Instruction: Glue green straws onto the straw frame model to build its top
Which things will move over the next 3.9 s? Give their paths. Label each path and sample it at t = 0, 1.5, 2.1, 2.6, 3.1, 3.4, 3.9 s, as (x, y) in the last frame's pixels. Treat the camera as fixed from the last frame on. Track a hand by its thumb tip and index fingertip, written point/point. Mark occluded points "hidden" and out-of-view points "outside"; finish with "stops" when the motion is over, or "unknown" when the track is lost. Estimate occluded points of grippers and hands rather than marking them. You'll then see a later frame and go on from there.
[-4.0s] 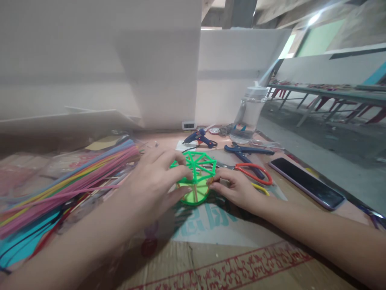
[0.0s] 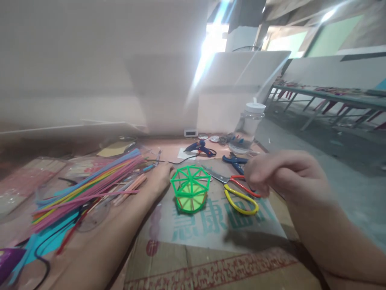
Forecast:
green straw piece: hidden (197, 183) (194, 183) (195, 182) (194, 184) (197, 182) (198, 175)
left hand: (180, 172)/(178, 166) (190, 187)/(190, 184) (184, 185)/(185, 188) (189, 185)/(189, 186) (185, 184)/(188, 186) (144, 156)/(147, 161) (146, 161)/(141, 170)
right hand: (281, 179)/(250, 184) (207, 187)/(199, 186) (207, 192)/(199, 191) (209, 189)/(201, 186) (210, 194)/(198, 191) (211, 190)/(203, 189) (211, 179)/(206, 177)

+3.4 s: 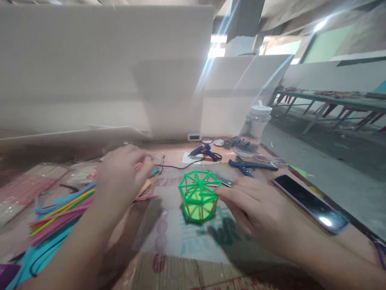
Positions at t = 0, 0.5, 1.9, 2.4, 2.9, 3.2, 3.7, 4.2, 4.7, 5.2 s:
green straw piece: (209, 188) (209, 180) (202, 192) (191, 179) (196, 183) (186, 195) (189, 199) (191, 200) (190, 197) (191, 196)
small metal craft knife: (224, 181) hidden hidden hidden hidden (227, 161) (210, 190) (208, 195) (205, 195) (205, 193)
left hand: (151, 160)/(153, 165) (153, 165)/(148, 175) (205, 192)/(208, 193) (192, 180)/(193, 183) (196, 186)/(197, 189) (195, 190)/(198, 193) (205, 195)/(211, 200) (208, 199)/(216, 196) (207, 196)/(211, 200) (206, 196)/(212, 197)
right hand: (225, 196)/(215, 196) (224, 184)/(217, 182) (211, 196)/(212, 206) unknown

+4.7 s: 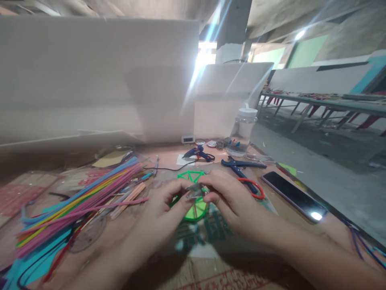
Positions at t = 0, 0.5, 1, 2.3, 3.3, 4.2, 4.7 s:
green straw piece: (182, 195) (183, 194) (186, 185) (180, 187) (183, 182) (191, 185) (197, 181)
scissors with red and yellow handles: (242, 190) (242, 190) (242, 190) (211, 185) (225, 167) (230, 183) (232, 186)
small metal craft knife: (196, 192) (196, 190) hidden hidden (209, 171) hidden hidden
left hand: (197, 193)/(202, 197) (197, 193)/(202, 194) (187, 182)/(185, 189) (180, 180)/(181, 183) (178, 177)/(182, 177) (176, 177)/(171, 178) (181, 181)/(178, 183)
right hand: (202, 194)/(193, 187) (202, 193)/(194, 188) (223, 157)/(216, 150) (200, 203)/(205, 174) (213, 173)/(218, 161) (229, 186)/(228, 175) (218, 161)/(214, 163)

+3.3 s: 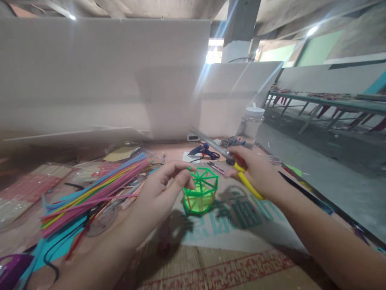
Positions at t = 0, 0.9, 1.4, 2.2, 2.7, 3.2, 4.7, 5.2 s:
green straw piece: (193, 176) (201, 179) (205, 176) (200, 168) (209, 182) (208, 188) (206, 193) (204, 193)
scissors with red and yellow handles: (232, 164) (235, 181) (226, 178) stops
left hand: (188, 171)/(192, 171) (187, 171)/(182, 172) (191, 175)/(187, 177) (182, 168)/(177, 170) (202, 183)/(199, 184) (198, 185)/(199, 186) (199, 192)/(196, 200) (197, 190)/(196, 195)
right hand: (220, 170)/(225, 158) (234, 184)/(233, 173) (225, 159)/(220, 161) (220, 167)/(226, 175) (218, 184)/(213, 182) (221, 179)/(217, 182) (218, 190)/(213, 192) (217, 187)/(213, 191)

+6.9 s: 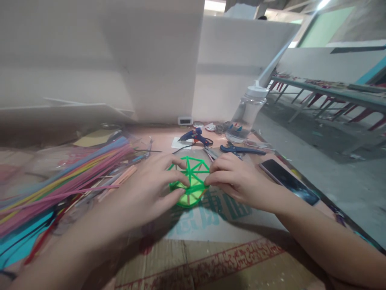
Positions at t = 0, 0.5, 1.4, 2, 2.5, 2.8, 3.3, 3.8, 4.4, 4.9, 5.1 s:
green straw piece: (195, 188) (196, 189) (196, 189) (198, 189) (197, 188) (198, 190) (203, 184) (205, 185) (198, 185) (187, 178) (193, 186)
left hand: (181, 186)/(188, 189) (183, 189)/(187, 191) (183, 191)/(191, 193) (188, 190)/(195, 189) (188, 189)/(194, 191) (188, 191)/(194, 192) (197, 186)/(201, 182) (199, 187)/(210, 186) (198, 184)/(200, 186) (179, 176)/(184, 179) (186, 186)/(190, 188)
right hand: (212, 181)/(205, 187) (214, 180)/(208, 186) (213, 180)/(206, 186) (211, 183)/(207, 187) (208, 184)/(204, 184) (205, 184)/(204, 185) (206, 183)/(207, 183) (208, 179)/(209, 181) (204, 185)/(202, 184) (191, 181)/(190, 179) (194, 193)/(195, 195)

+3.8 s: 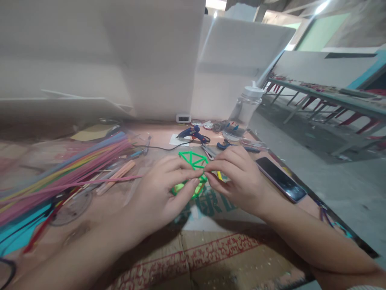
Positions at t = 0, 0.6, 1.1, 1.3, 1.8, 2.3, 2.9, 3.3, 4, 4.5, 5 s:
green straw piece: (202, 176) (196, 177) (186, 169) (191, 176) (190, 169) (180, 168) (181, 146) (175, 141) (194, 159) (183, 140) (158, 142)
scissors with red and yellow handles: (218, 166) (218, 166) (218, 166) (218, 166) (218, 166) (218, 166) (226, 168) (242, 147) (209, 170) (205, 163) (194, 139)
left hand: (197, 178)/(206, 177) (196, 176)/(197, 177) (178, 168)/(182, 170) (184, 177)/(188, 178) (189, 168)/(190, 168) (178, 159)/(177, 166) (167, 146)/(164, 157) (167, 141)/(158, 150) (189, 162)/(178, 168) (175, 155)/(171, 157) (159, 136)/(156, 141)
right hand: (205, 171)/(206, 173) (201, 176)/(199, 175) (189, 172)/(188, 170) (192, 182)/(192, 184) (195, 165)/(193, 162) (212, 152)/(206, 141) (230, 174)/(222, 157) (230, 160)/(233, 141) (200, 193)/(203, 161) (188, 177)/(186, 153) (179, 146)/(182, 138)

